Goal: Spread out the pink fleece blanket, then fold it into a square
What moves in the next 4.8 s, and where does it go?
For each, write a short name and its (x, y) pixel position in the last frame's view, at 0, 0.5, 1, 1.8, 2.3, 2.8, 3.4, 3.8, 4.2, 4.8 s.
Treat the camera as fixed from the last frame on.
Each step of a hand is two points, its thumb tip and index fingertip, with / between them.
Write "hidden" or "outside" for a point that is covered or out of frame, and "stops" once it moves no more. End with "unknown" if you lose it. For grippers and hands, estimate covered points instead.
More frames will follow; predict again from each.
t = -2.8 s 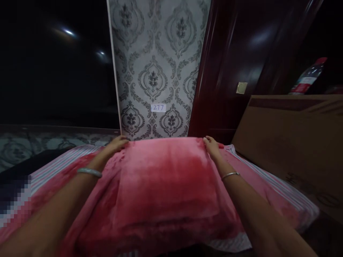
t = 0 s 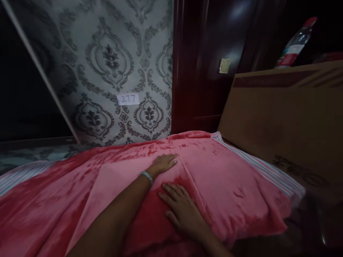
left hand: (178, 162)/(178, 156) (166, 189)/(171, 177) (122, 197)/(132, 183) (123, 170)/(124, 165) (142, 192)/(152, 181) (147, 168)/(148, 162) (159, 170)/(162, 161) (167, 170)/(167, 161) (176, 163)/(172, 153) (182, 167)/(182, 157)
right hand: (166, 214)/(159, 194) (169, 211)/(162, 196) (105, 245)/(99, 223) (107, 243)/(101, 222) (130, 232)/(124, 213) (133, 232)/(127, 209) (142, 217)/(136, 198) (151, 218)/(147, 195) stops

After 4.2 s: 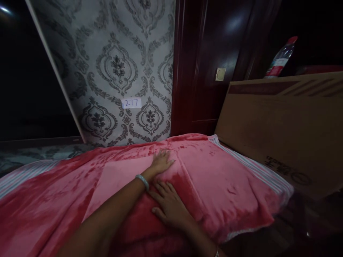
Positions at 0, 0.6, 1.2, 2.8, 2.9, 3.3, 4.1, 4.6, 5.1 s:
left hand: (174, 162)/(171, 153) (180, 166)/(180, 157) (124, 188)/(127, 176) unknown
right hand: (150, 211)/(147, 191) (151, 210)/(148, 190) (153, 208)/(148, 191) (193, 181)/(190, 175) (193, 181)/(189, 175) (189, 179)/(186, 170) (167, 189)/(163, 176) (165, 205)/(159, 189) (176, 255)/(167, 222)

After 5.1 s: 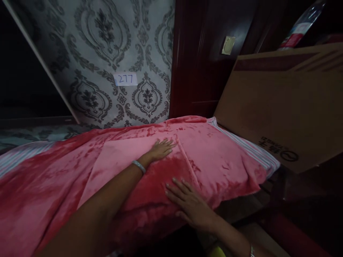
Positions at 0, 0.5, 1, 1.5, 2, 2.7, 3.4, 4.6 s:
left hand: (172, 151)/(176, 145) (158, 154)/(163, 148) (152, 160)/(158, 153) (152, 161)/(158, 154) (130, 174)/(138, 163) (131, 175)/(138, 164) (113, 184)/(122, 171) (180, 154)/(183, 149)
right hand: (173, 216)/(165, 192) (160, 201)/(151, 180) (151, 213)/(138, 197) (158, 242)/(142, 219) (127, 216)/(117, 195) outside/(117, 237) (102, 247)/(86, 224) (169, 193)/(164, 171)

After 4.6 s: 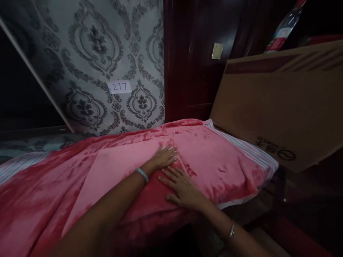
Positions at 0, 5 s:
small folded pink fleece blanket: (134, 182) (233, 163)
right hand: (164, 201)/(158, 178) (318, 236)/(280, 186)

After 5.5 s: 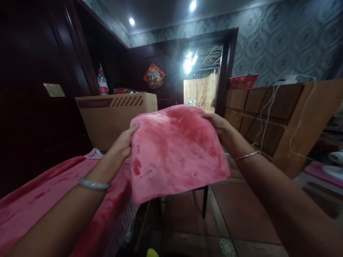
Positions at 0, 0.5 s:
small folded pink fleece blanket: (176, 151) (191, 151)
left hand: (141, 126)/(145, 128) (169, 133)/(166, 134)
right hand: (199, 117)/(192, 121) (204, 128)/(203, 129)

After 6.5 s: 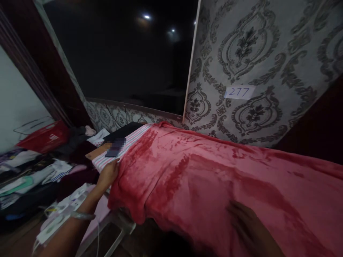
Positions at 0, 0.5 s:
left hand: (118, 164)/(121, 160) (106, 168)/(107, 171)
right hand: (239, 222)/(229, 210) (258, 255)/(252, 234)

